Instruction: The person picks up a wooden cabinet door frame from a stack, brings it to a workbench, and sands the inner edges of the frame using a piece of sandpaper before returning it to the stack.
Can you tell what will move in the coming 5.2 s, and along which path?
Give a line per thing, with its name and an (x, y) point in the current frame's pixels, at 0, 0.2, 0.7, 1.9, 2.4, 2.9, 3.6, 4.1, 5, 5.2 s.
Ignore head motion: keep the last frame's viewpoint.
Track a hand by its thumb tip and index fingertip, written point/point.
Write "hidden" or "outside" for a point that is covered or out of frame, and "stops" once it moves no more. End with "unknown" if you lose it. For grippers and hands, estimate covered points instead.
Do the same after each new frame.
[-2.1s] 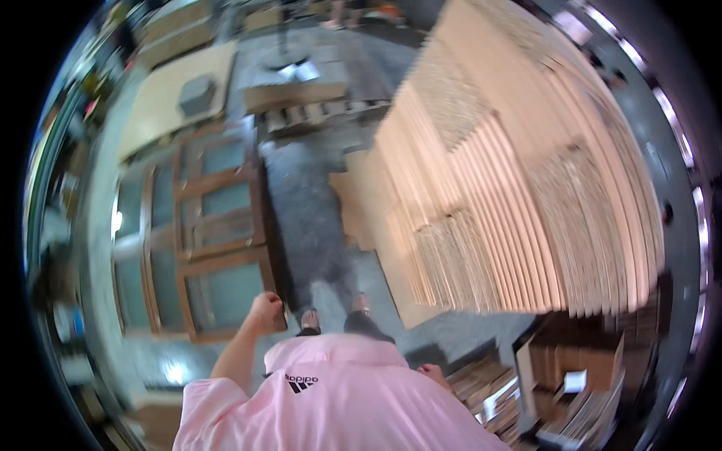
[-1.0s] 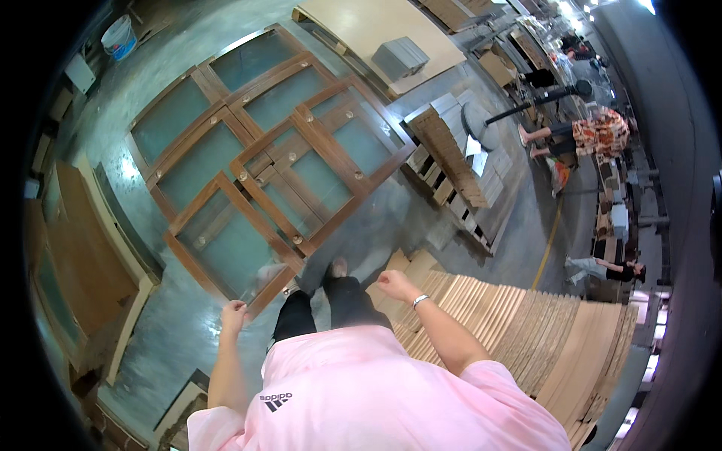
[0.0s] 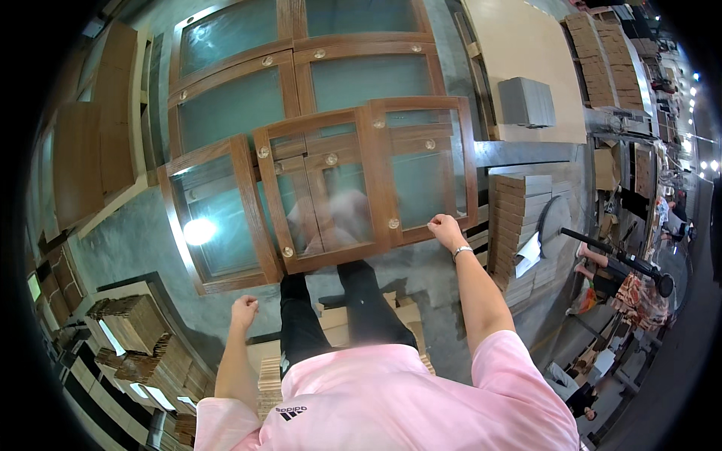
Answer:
wooden cabinet door with glass panel: (424, 167) (424, 167) (424, 167) (449, 164) (444, 162) (445, 162) (444, 160) (439, 166) (433, 160) (436, 159)
left hand: (256, 302)/(255, 300) (230, 295)/(230, 294) (177, 263)/(181, 267) (180, 231)/(186, 232) (177, 233)/(185, 234) (179, 233)/(186, 233) (173, 240)/(178, 238) (172, 243)/(178, 241) (166, 225)/(176, 230) (167, 227)/(179, 231)
right hand: (430, 224)/(433, 225) (416, 228)/(421, 229) (372, 252)/(376, 253) (476, 186)/(488, 183) (474, 186)/(476, 184) stops

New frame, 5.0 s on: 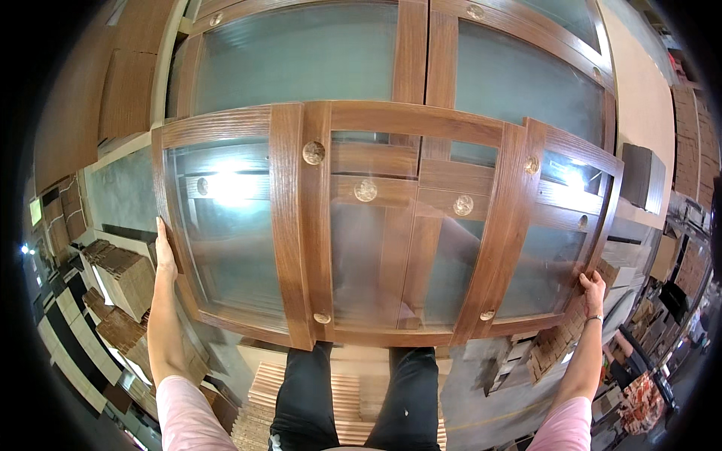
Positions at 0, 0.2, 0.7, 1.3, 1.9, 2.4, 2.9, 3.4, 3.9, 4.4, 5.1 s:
wooden cabinet door with glass panel: (404, 225) (403, 225) (408, 224) (407, 231) (421, 231) (421, 226) (421, 230) (407, 231) (398, 226) (401, 228) (409, 236)
wooden cabinet door with glass panel: (229, 225) (227, 229) (236, 231) (255, 219) (255, 220) (259, 220) (255, 220) (242, 211) (235, 207) (220, 224) (220, 224)
left hand: (158, 217)/(176, 219) (158, 220)/(179, 223) (159, 222)/(178, 226) (172, 216)/(192, 217) (175, 219)/(193, 217) (179, 220)/(193, 218) (174, 206)/(186, 207) (169, 208)/(180, 205) (164, 207)/(171, 207) (230, 238)/(220, 216) (315, 246)/(303, 217)
right hand: (582, 274)/(583, 273) (582, 275)/(582, 271) (583, 273)/(583, 272) (339, 353)/(338, 344) (318, 328)/(322, 322) (320, 328)/(323, 323) (331, 329)/(334, 330) (355, 329)/(362, 335) (351, 329)/(360, 336) (353, 331)/(354, 333) (357, 343)/(352, 346)

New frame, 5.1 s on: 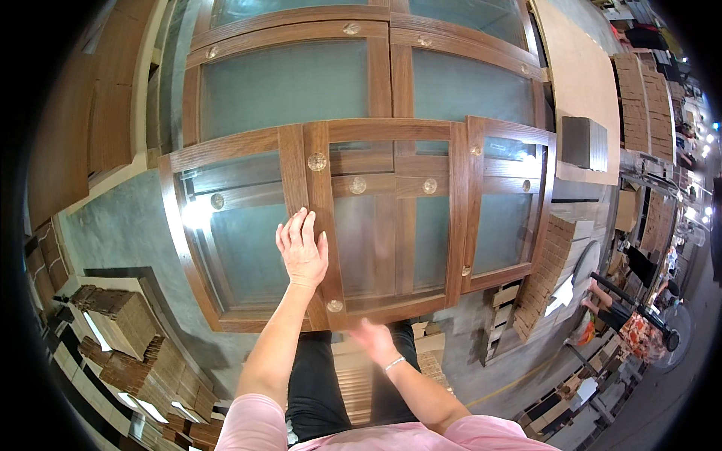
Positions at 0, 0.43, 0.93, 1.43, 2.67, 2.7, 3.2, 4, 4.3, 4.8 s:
wooden cabinet door with glass panel: (389, 220) (392, 224) (395, 230) (397, 233) (386, 230) (388, 229) (387, 225) (356, 282) (316, 322) (232, 347)
left hand: (321, 236)/(311, 213) (302, 166)/(297, 150) (305, 126)/(302, 125) (301, 121)/(306, 124) (310, 175)/(309, 165) (312, 189)/(317, 183) (305, 227)/(326, 238) (239, 298)/(265, 305) (198, 350)/(225, 356) (157, 437)/(180, 437)
right hand: (363, 318)/(359, 322) (370, 328)/(363, 331) (382, 336)/(376, 340) (391, 340)/(383, 342) (385, 340)/(377, 340) (385, 340)/(377, 340) (374, 331)/(364, 334) (462, 312)/(444, 315) (431, 352)/(412, 344) (384, 440)/(374, 414)

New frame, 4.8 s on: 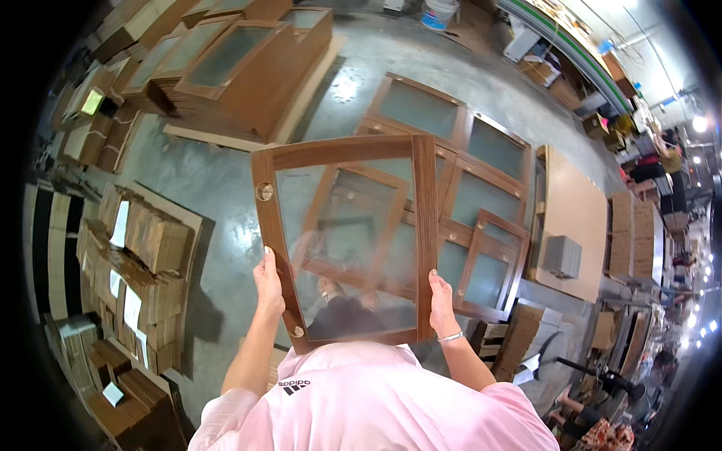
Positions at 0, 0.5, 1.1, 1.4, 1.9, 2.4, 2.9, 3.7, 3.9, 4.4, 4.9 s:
wooden cabinet door with glass panel: (350, 242) (219, 216) (169, 174) (209, 98) (306, 13) outside outside (515, 6) (544, 20) (582, 48) (580, 49)
left hand: (266, 249)/(282, 262) (169, 266)/(185, 264) (135, 204)/(144, 206) (164, 126)/(174, 128) (250, 33)/(263, 36) outside outside outside/(491, 1) (516, 6)/(518, 12) (563, 36)/(563, 39) (573, 38)/(572, 42)
right hand: (431, 271)/(421, 277) (293, 243)/(307, 257) (189, 190)/(205, 203) (248, 120)/(260, 135) (356, 17)/(363, 27) outside outside (533, 6)/(533, 12) (556, 19)/(554, 23) (603, 62)/(600, 66) (602, 66)/(603, 71)

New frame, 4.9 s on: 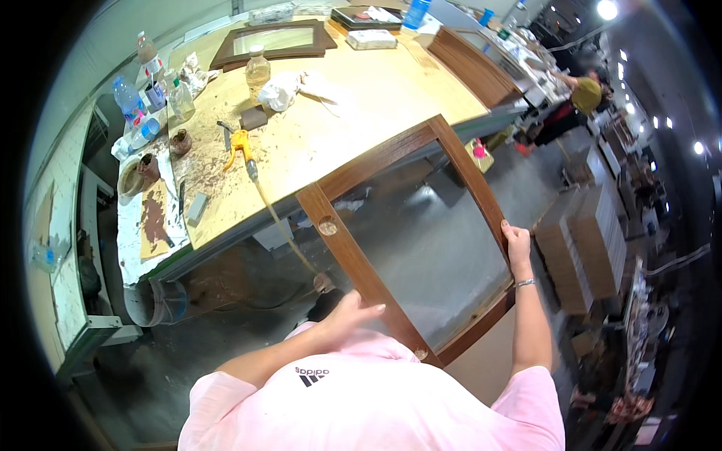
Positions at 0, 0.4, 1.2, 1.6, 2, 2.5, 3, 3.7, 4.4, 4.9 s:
wooden cabinet door with glass panel: (415, 242) (408, 189) (369, 139) (361, 136) (361, 136) (364, 123) stops
putty-stained scraper blade: (166, 239) (166, 239) (166, 239) (166, 239) (166, 239) (166, 239) (163, 242) (159, 246) (273, 178) (294, 173)
left hand: (382, 307)/(384, 297) (387, 228)/(389, 223) (397, 162)/(399, 173) (397, 155)/(399, 167) (393, 170)/(395, 178) (312, 183)/(314, 183) (181, 219)/(184, 220) (164, 251)/(164, 257) (267, 190)/(269, 187) (293, 184)/(288, 178)
right hand: (504, 224)/(508, 243) (475, 159)/(479, 173) (399, 88)/(412, 95) (386, 87)/(391, 85) (385, 97)/(384, 88) (356, 134)/(353, 124) (359, 135)/(357, 124) (357, 134)/(356, 124) (356, 138)/(355, 125) (390, 154)/(366, 140)

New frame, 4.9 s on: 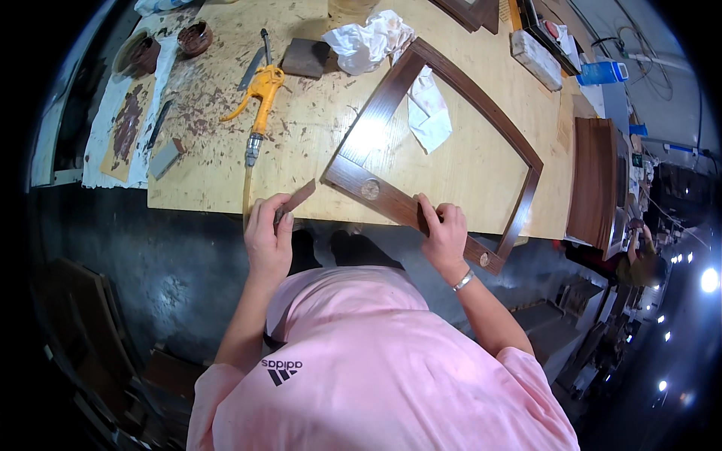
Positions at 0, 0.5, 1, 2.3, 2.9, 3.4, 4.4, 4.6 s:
putty-stained scraper blade: (296, 200) (309, 198) (312, 194) (314, 189) (312, 184) (315, 189) stops
left hand: (287, 212)/(285, 198) (299, 210)/(297, 197) (302, 204)/(299, 193) (303, 199)/(303, 188) (304, 196)/(304, 185) (304, 199)/(304, 187) stops
right hand: (435, 227)/(424, 196) (455, 235)/(441, 200) stops

